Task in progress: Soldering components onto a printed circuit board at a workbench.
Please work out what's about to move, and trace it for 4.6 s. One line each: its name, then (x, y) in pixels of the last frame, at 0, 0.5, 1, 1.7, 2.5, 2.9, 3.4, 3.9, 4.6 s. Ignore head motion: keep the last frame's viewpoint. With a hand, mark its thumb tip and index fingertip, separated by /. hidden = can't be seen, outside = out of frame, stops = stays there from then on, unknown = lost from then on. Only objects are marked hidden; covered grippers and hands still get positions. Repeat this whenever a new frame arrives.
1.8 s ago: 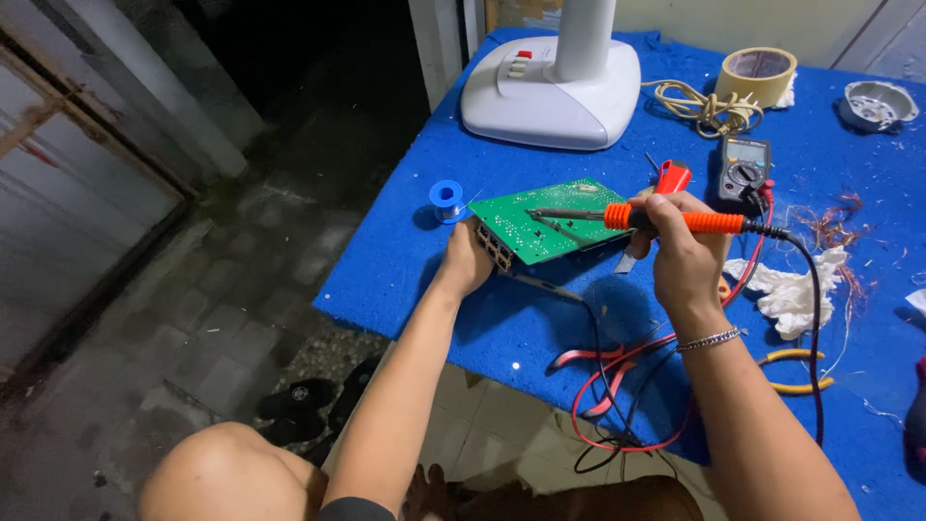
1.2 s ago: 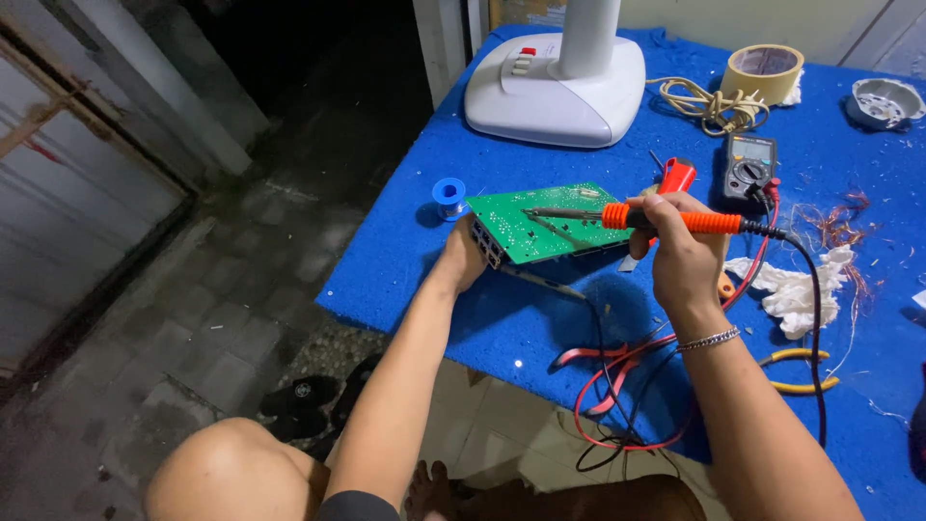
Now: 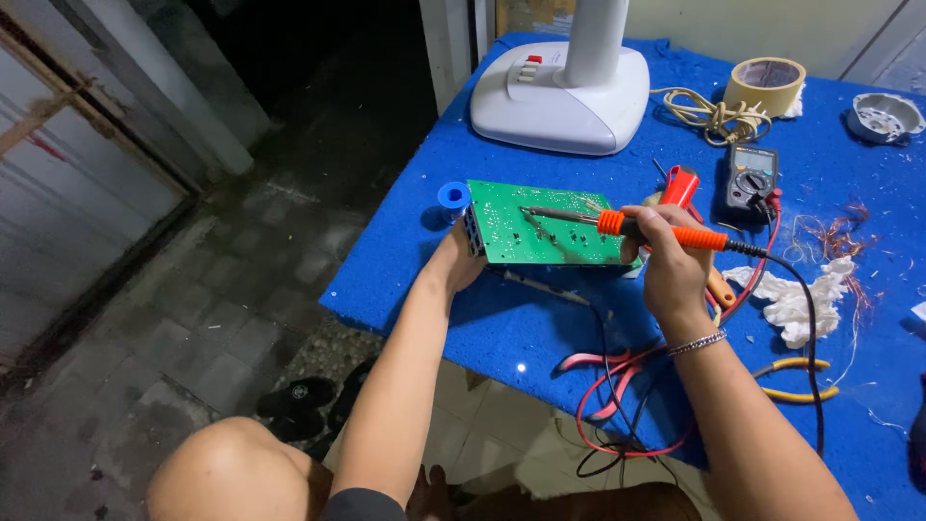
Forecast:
left hand: (463, 263)/(472, 258) (445, 283)/(454, 275) (448, 297)/(454, 287) (447, 316)/(449, 304) (528, 243)/(529, 227) (505, 242)/(495, 204) (515, 231)/(517, 205) (516, 234)/(516, 208) (515, 239)/(514, 210)

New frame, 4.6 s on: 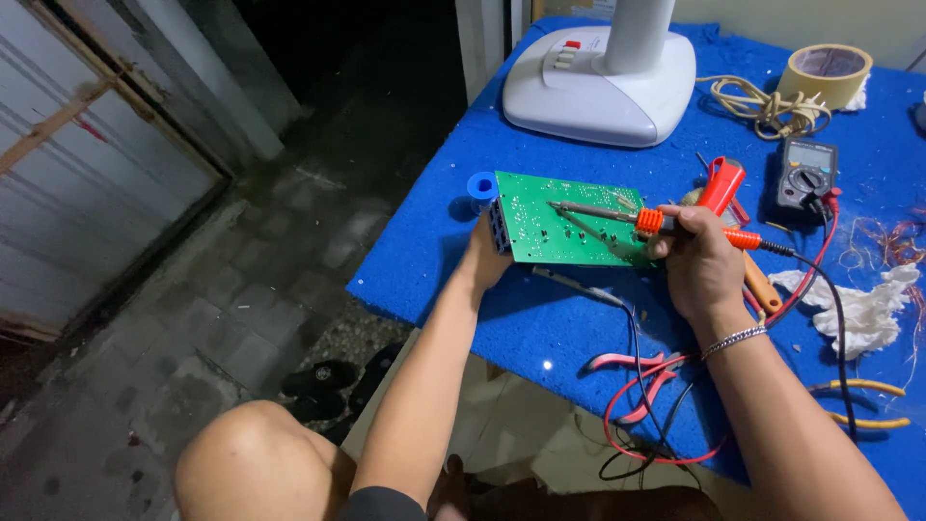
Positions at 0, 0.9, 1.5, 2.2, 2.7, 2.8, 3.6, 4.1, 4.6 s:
right hand: (684, 213)/(664, 207) (673, 212)/(651, 201) stops

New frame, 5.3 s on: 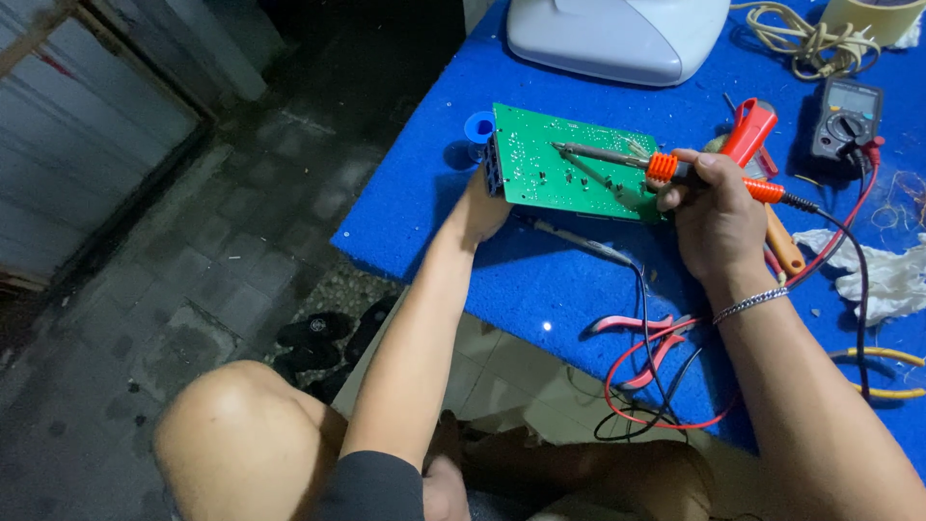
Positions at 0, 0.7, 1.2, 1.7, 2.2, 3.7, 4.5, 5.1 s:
green printed circuit board: (579, 166) (572, 183) (561, 202) (546, 196) (633, 164) (675, 199) (615, 207) (628, 208)
orange-handled soldering iron: (674, 169) (669, 175) (659, 185) (755, 137) outside (824, 202) (728, 232) (758, 218)
left hand: (532, 152)/(518, 146) (497, 126)/(497, 130) (471, 156)/(476, 166) (479, 162)/(487, 175) (610, 157)/(610, 151) (682, 443)/(692, 439) (645, 266)/(648, 246) (641, 252)/(635, 245)
right hand: (701, 161)/(694, 165) (699, 160)/(672, 155) (686, 168)/(663, 164) (818, 125)/(765, 120) outside (756, 212)/(835, 171) (648, 252)/(726, 192) (713, 235)/(780, 184)

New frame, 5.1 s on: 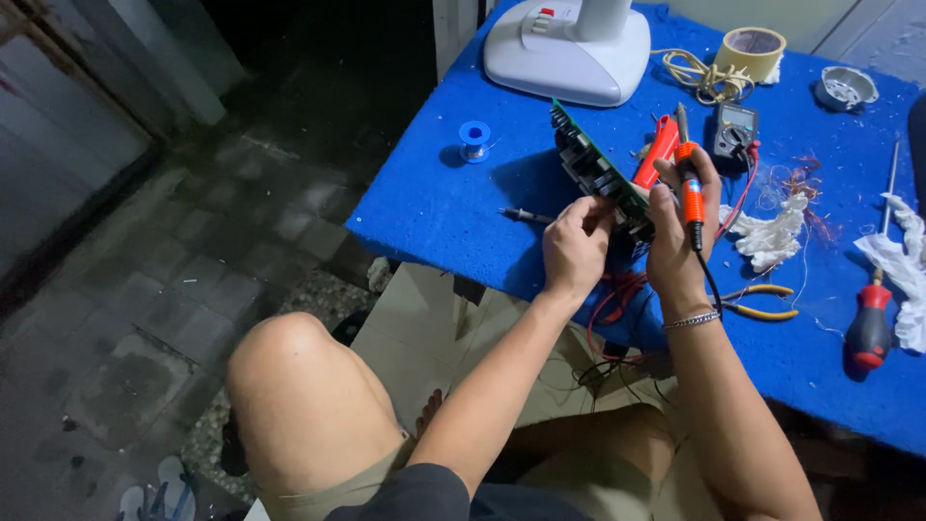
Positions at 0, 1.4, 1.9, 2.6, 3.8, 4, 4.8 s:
green printed circuit board: (602, 177) (570, 184) stops
orange-handled soldering iron: (689, 174) (671, 237) (660, 251) stops
left hand: (611, 212)/(607, 207) (551, 217)/(556, 214) (550, 213)/(556, 212) (560, 218)/(558, 211) (569, 218)/(562, 210) (566, 221)/(561, 212) (563, 212)/(555, 208)
right hand: (662, 187)/(701, 152) (707, 244)/(678, 225) (683, 262)/(665, 237) (676, 266)/(657, 241) (685, 266)/(663, 242) stops

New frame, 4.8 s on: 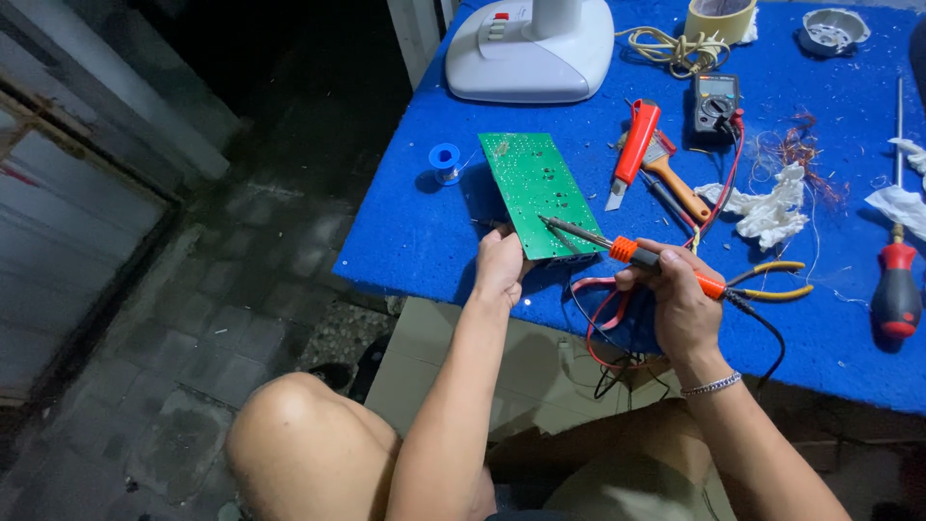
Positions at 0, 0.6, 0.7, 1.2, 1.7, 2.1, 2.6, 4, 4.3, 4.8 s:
orange-handled soldering iron: (635, 253) (636, 255) (638, 255) (643, 257) (644, 257) (644, 257) (646, 260) (646, 252) (647, 239) (647, 233)
right hand: (667, 257)/(644, 238) (669, 258)/(645, 238) (672, 259)/(646, 239) (680, 260)/(652, 241) (681, 261)/(654, 243) (681, 260)/(653, 242) (681, 261)/(652, 243) (679, 252)/(651, 240) (680, 233)/(649, 229) (681, 221)/(648, 222)

